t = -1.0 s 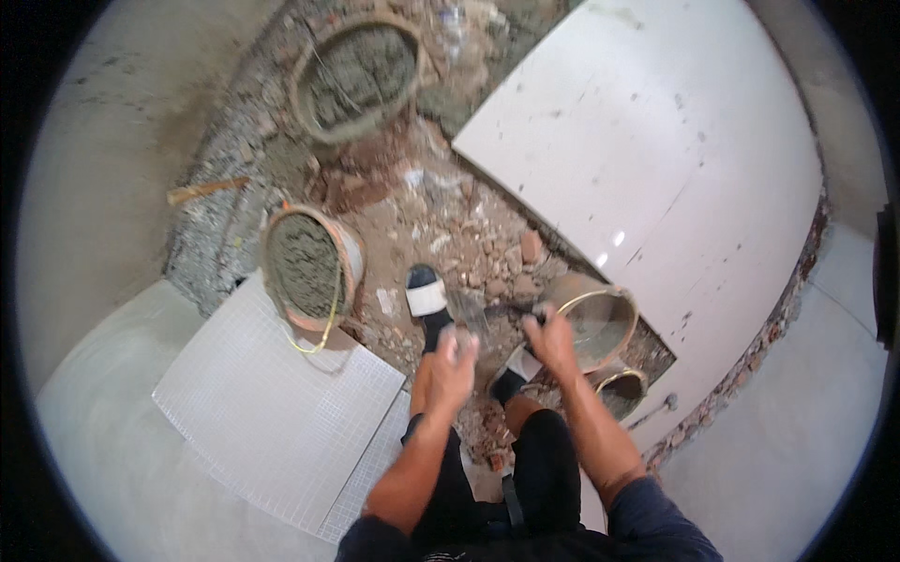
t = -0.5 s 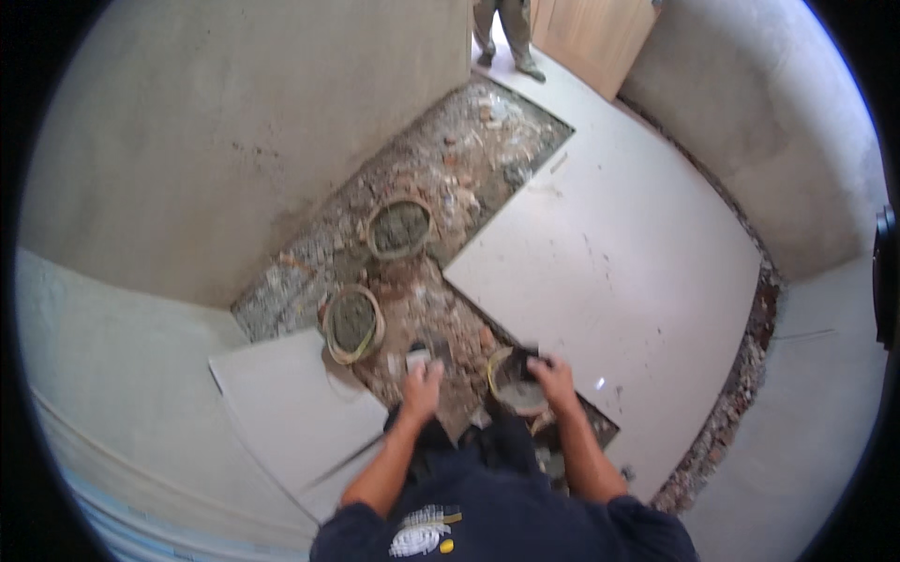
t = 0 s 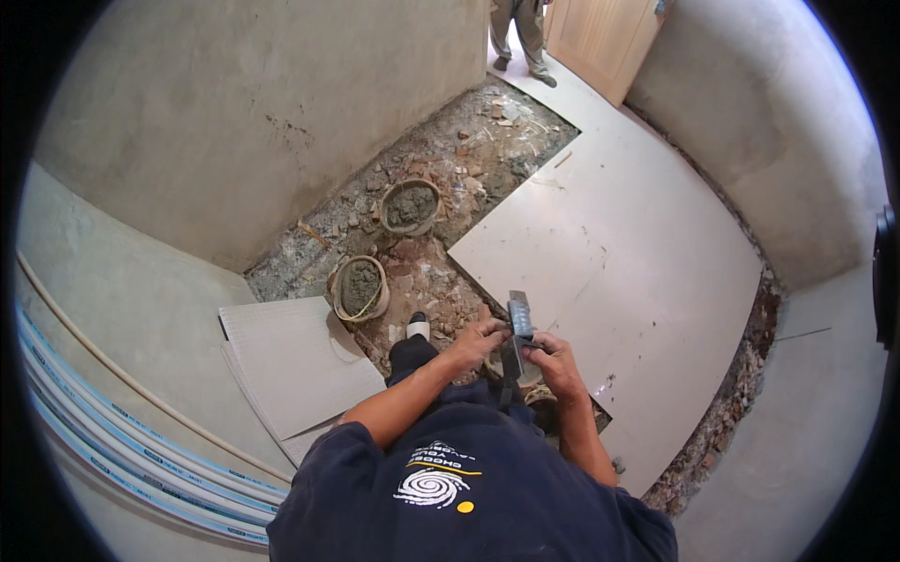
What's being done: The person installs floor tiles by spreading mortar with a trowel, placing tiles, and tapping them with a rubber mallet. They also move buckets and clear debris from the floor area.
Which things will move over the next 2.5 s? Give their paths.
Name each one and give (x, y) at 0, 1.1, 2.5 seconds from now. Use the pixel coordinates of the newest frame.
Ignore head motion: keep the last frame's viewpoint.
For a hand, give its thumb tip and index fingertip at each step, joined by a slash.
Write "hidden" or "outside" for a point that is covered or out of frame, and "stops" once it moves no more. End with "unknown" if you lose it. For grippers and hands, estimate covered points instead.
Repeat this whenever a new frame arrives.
metal trowel with black handle: (520, 323) (447, 124) hidden
left hand: (506, 333)/(512, 331) (308, 292)/(305, 302) (362, 327)/(356, 322)
right hand: (524, 352)/(520, 344) (452, 125)/(464, 124) (486, 533)/(478, 533)

